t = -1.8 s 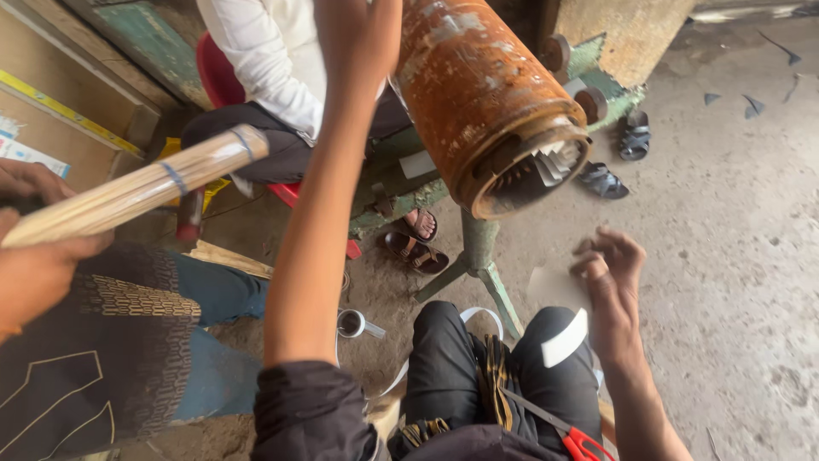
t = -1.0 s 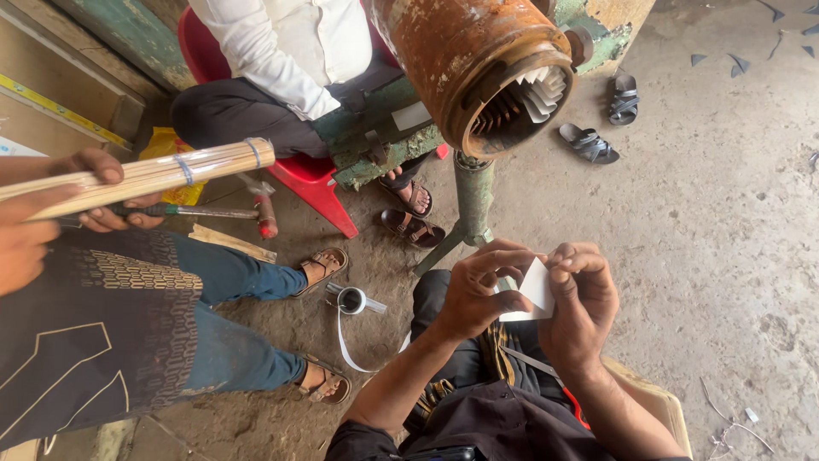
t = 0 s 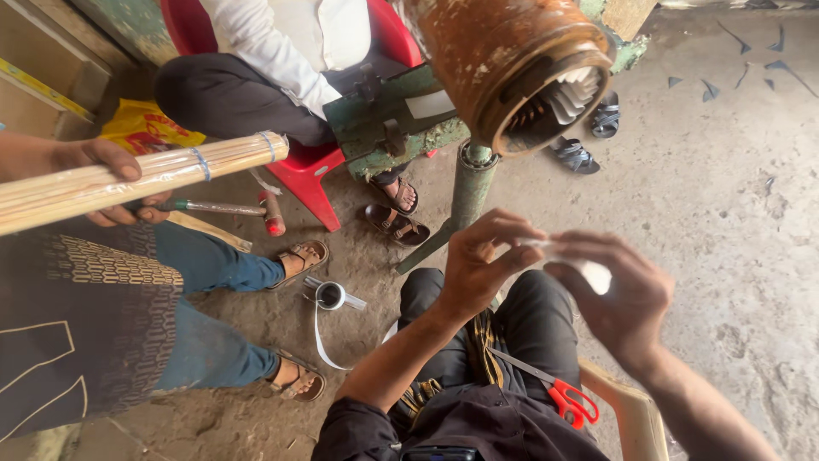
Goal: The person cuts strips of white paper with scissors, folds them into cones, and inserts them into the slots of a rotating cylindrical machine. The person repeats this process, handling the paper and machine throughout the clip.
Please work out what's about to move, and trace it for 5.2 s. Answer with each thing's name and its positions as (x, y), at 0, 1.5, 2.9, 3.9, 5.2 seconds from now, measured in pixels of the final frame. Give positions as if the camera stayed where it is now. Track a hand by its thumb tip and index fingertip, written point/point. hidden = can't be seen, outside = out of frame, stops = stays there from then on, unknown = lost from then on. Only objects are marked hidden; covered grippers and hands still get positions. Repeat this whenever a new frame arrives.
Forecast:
short folded white paper strip: (569, 259) (655, 230) (593, 138) (576, 124) (592, 125)
left hand: (536, 256)/(536, 239) (550, 209)/(539, 152) (548, 174)/(546, 106) (559, 167)/(550, 106) (564, 165)/(556, 109)
right hand: (547, 263)/(558, 244) (593, 136)/(588, 133) (584, 160)/(590, 151) (589, 133)/(590, 134) (598, 152)/(618, 144)

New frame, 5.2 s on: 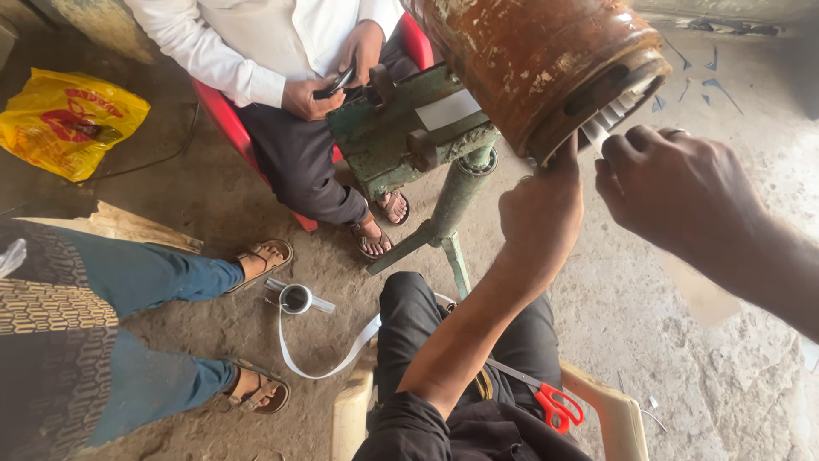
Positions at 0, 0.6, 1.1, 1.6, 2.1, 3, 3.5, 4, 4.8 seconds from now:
short folded white paper strip: (598, 136) (603, 140) (612, 147) (610, 130) (619, 155) (608, 153) (604, 143) (604, 146) (603, 160)
left hand: (564, 173)/(561, 116) (566, 175)/(562, 114) (490, 281)/(489, 264) (441, 307)/(426, 283) (444, 311)/(431, 289) (444, 171)/(398, 137) (445, 171)/(400, 139) (447, 174)/(401, 141) (437, 172)/(395, 134)
right hand: (605, 163)/(623, 156) (602, 169)/(624, 163) (610, 184)/(639, 185) (602, 167)/(622, 158) (631, 193)/(642, 195) (616, 190)/(634, 193) (598, 175)/(621, 172) (601, 167)/(610, 169) (617, 179)/(625, 170)

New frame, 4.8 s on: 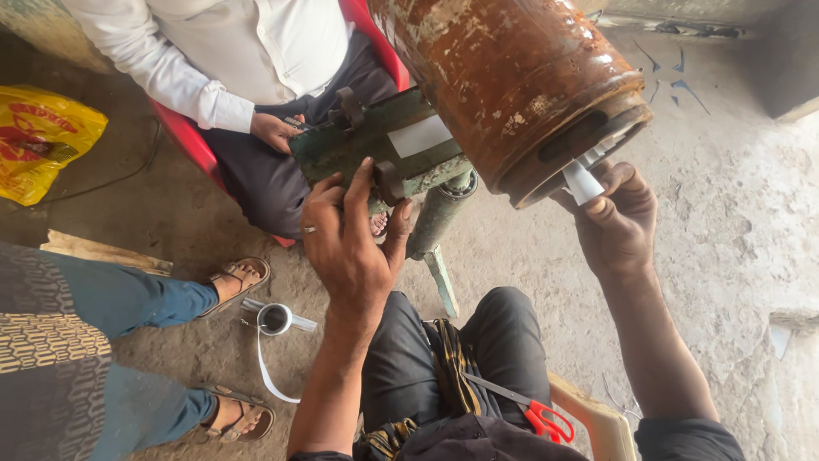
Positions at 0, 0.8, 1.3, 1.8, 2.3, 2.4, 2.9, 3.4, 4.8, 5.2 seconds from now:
short folded white paper strip: (582, 182) (581, 182) (575, 175) (572, 169) (573, 168) (573, 169) (567, 162) hidden hidden hidden
long white paper strip: (274, 389) (274, 389) (274, 389) (274, 389) (274, 389) (274, 389) (274, 389) (274, 389) (344, 369) (339, 327)
left hand: (412, 202)/(365, 164) (411, 206)/(364, 165) (412, 206)/(363, 167) (412, 205)/(365, 167) (411, 202)/(363, 162) (411, 203)/(363, 163) (407, 194)/(365, 156) (330, 271)/(300, 247) (348, 377)/(342, 371) (330, 327)/(325, 325)
right hand: (597, 203)/(605, 192) (589, 192)/(603, 188) (581, 179)/(595, 179) (579, 175)/(595, 176) (580, 179)/(597, 177) (581, 179)/(598, 178) (583, 167)/(597, 171) (528, 280)/(525, 283) (486, 383)/(482, 372) (481, 379)/(482, 362)

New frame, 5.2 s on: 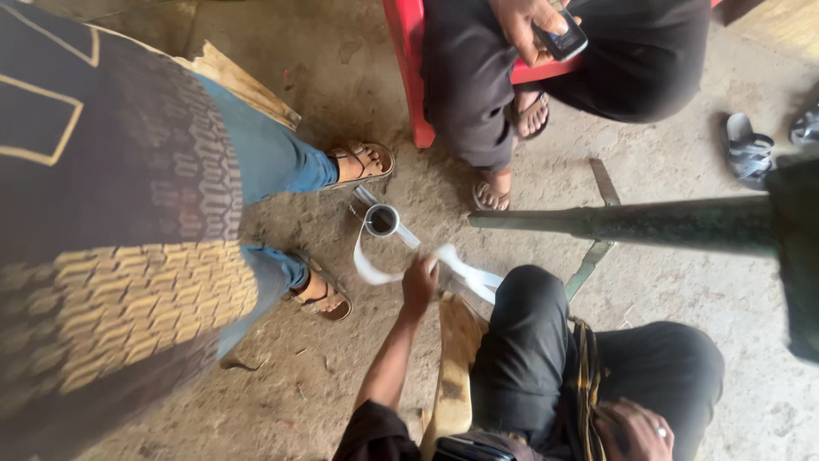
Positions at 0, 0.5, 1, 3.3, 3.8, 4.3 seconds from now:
long white paper strip: (442, 257) (461, 292) outside hidden hidden (570, 411)
left hand: (439, 260)/(434, 255) (428, 316)/(442, 304) (366, 335)/(371, 349) (790, 96)/outside (754, 115)/outside (595, 200)/(612, 185)
right hand: (599, 409)/(610, 393) (496, 232)/(443, 231) outside unknown

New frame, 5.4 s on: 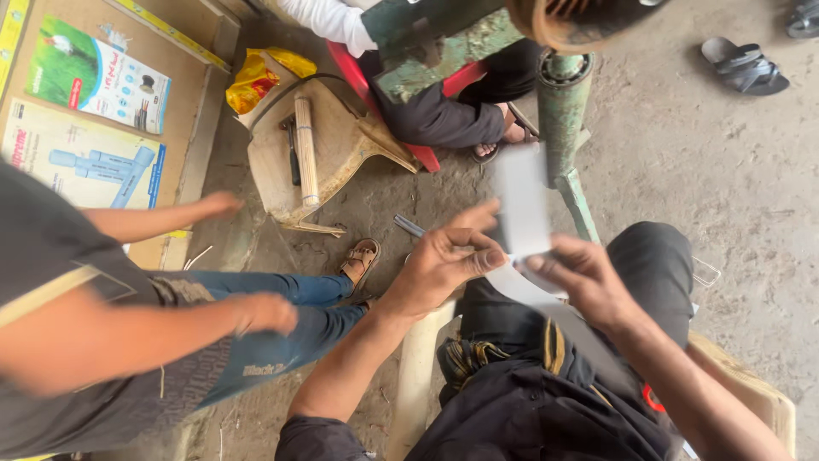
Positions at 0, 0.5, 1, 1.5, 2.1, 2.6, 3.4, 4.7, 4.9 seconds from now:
red-handled scissors: (650, 394) (650, 394) (650, 394) (650, 394) (650, 394) (650, 394) hidden (646, 363) (645, 363)
long white paper strip: (522, 243) (524, 266) (527, 277) (525, 279) (496, 273) (468, 241) (466, 241) (505, 275) (516, 273)
left hand: (495, 260)/(502, 256) (526, 235)/(519, 186) (517, 260)/(540, 250) (515, 259)/(544, 256) (445, 206)/(478, 205) (381, 176)/(409, 166) (376, 180)/(400, 170) (520, 254)/(513, 255) (522, 262)/(513, 263)
right hand: (536, 264)/(523, 258) (544, 263)/(522, 258) (539, 276)/(527, 275) (531, 283)/(526, 272) (520, 303)/(513, 301) (535, 284)/(529, 287) (539, 279)/(530, 287) (665, 407)/(656, 374) (651, 401)/(659, 365)

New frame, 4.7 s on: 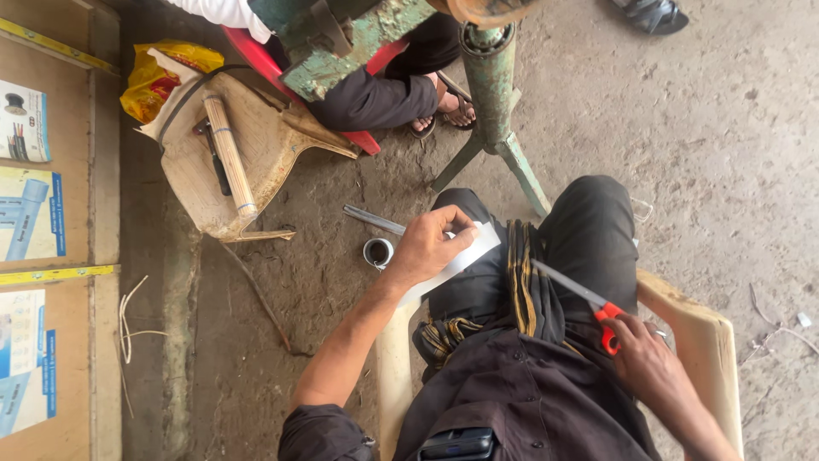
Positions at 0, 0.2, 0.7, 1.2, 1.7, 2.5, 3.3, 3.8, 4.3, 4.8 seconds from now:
red-handled scissors: (604, 309) (603, 309) (527, 334) (517, 326) (536, 324) (537, 322) (597, 301) (583, 335) (578, 342) (578, 342)
long white paper strip: (463, 255) (474, 252) (475, 262) (476, 273) (494, 275) (498, 285) (458, 285) (460, 276) (459, 274) (508, 238)
short flat white paper strip: hidden hidden hidden hidden hidden hidden (521, 263) (521, 263) (499, 259) (548, 198)
left hand: (475, 232)/(468, 234) (478, 240)/(469, 243) (473, 253)/(462, 255) (484, 259)/(473, 262) (508, 261)/(498, 261) (516, 270)/(507, 266) (491, 249)/(484, 252) (484, 237)/(484, 240) (484, 230)/(485, 231) (517, 231)/(516, 224)
right hand: (624, 342)/(613, 315) (612, 340)/(614, 305) (556, 389)/(523, 322) (542, 368)/(514, 307) (560, 370)/(532, 312) (562, 365)/(532, 316) (598, 334)/(614, 305) (610, 362)/(591, 344) (500, 272)/(507, 254) (561, 213)/(575, 167)

